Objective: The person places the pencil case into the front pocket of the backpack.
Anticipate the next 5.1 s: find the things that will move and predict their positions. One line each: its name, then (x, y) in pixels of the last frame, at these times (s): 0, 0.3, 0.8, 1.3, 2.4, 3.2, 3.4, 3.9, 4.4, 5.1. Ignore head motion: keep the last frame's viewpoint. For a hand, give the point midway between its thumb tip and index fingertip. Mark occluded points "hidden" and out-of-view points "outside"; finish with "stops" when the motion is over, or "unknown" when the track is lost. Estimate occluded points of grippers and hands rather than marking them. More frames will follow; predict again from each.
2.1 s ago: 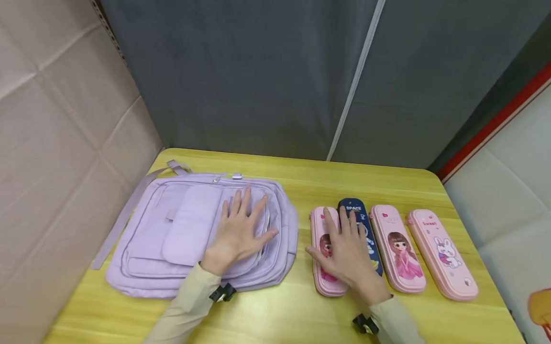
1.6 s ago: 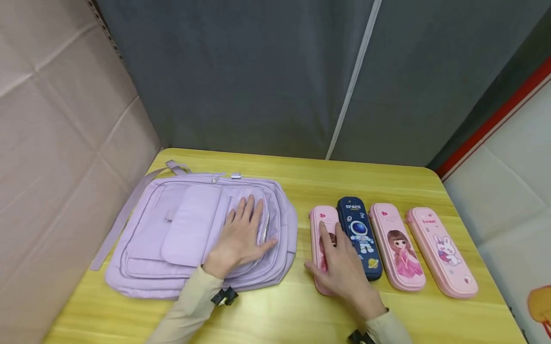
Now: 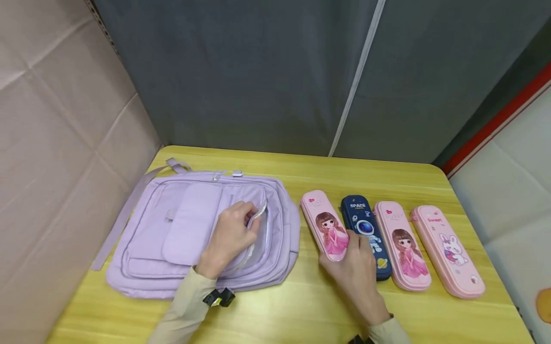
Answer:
pink princess pencil case: (325, 226) (328, 222) (324, 218) (322, 217) (254, 234) (246, 235) (244, 234) (240, 234) (236, 234) (229, 234)
left hand: (255, 218) (255, 216) (250, 210) (243, 205) (234, 201) (232, 200) (233, 201) (233, 201) (227, 198) (207, 196)
right hand: (338, 245) (339, 241) (337, 238) (337, 237) (272, 238) (256, 236) (251, 234) (240, 235) stops

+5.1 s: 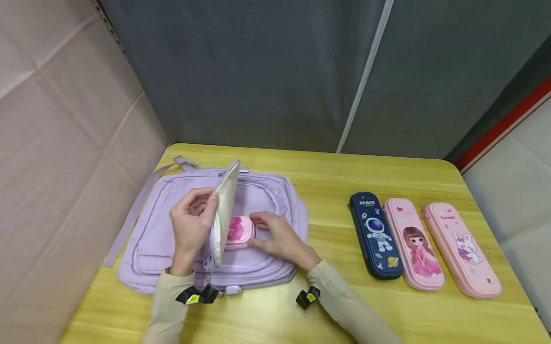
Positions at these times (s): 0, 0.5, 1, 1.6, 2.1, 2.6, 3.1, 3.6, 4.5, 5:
navy astronaut pencil case: (376, 235) (376, 235) (376, 235) (371, 233) (365, 225) (359, 211) (322, 200) (283, 207) (255, 200) (249, 198)
left hand: (214, 194) (208, 194) (200, 194) (194, 197) (191, 197) (192, 197) (192, 197) (195, 197) (199, 197) (201, 197)
right hand: (248, 231) (282, 217) (348, 216) (376, 246) (377, 247) (375, 230) (346, 219) (307, 216) (281, 203) (270, 199)

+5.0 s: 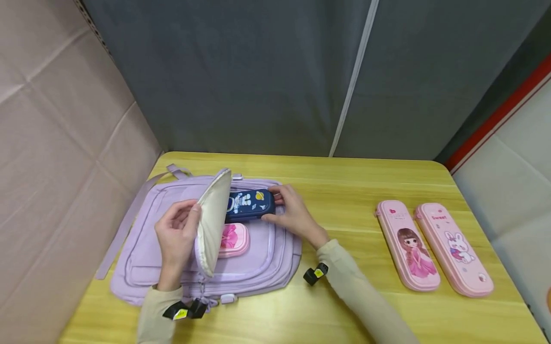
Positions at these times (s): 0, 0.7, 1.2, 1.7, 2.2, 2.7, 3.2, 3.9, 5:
right hand: (264, 205) (253, 207) (251, 208) (266, 204) (302, 202) (341, 203) (363, 213) (417, 235) (421, 261)

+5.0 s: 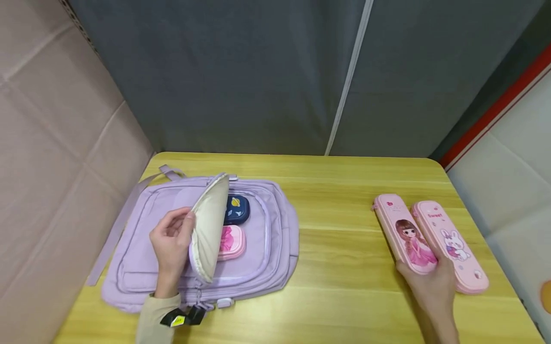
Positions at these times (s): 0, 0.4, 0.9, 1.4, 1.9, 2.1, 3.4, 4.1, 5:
pink princess pencil case: (405, 234) (408, 225) (389, 207) (347, 199) (299, 220) (288, 226) (258, 230) (244, 231) (237, 233)
left hand: (188, 213) (188, 213) (188, 213) (188, 213) (189, 210) (190, 208) (189, 200) (203, 201) (211, 202)
right hand: (418, 259) (423, 248) (404, 230) (365, 220) (321, 234) (311, 239) (291, 229) (271, 230) (255, 235)

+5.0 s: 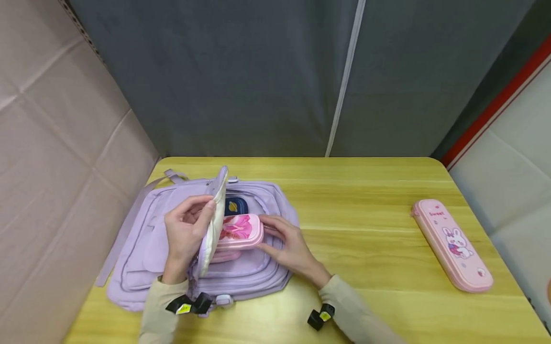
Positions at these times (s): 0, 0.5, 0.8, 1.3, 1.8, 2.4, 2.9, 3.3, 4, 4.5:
pink bunny pencil case: (452, 245) (452, 245) (452, 245) (452, 245) (452, 245) (452, 245) (452, 245) (452, 245) (449, 242) (447, 235)
right hand: (255, 234) (244, 234) (244, 238) (269, 234) (303, 226) (347, 223) (376, 226) (410, 229) (452, 242) (462, 256)

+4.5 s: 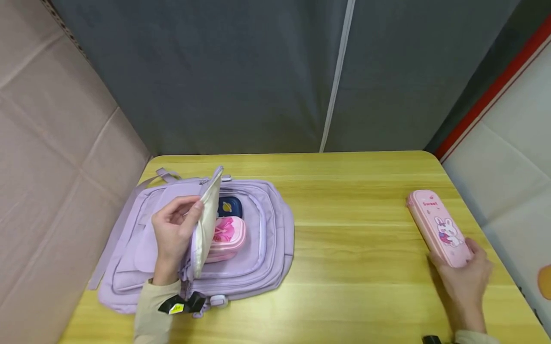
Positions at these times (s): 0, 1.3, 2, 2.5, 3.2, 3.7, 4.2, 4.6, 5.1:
pink bunny pencil case: (441, 228) (440, 213) (415, 203) (384, 200) (348, 201) (324, 201) (303, 197) (286, 197) (270, 201)
right hand: (456, 249) (454, 233) (433, 222) (405, 220) (370, 216) (347, 214) (327, 208) (310, 206) (294, 208)

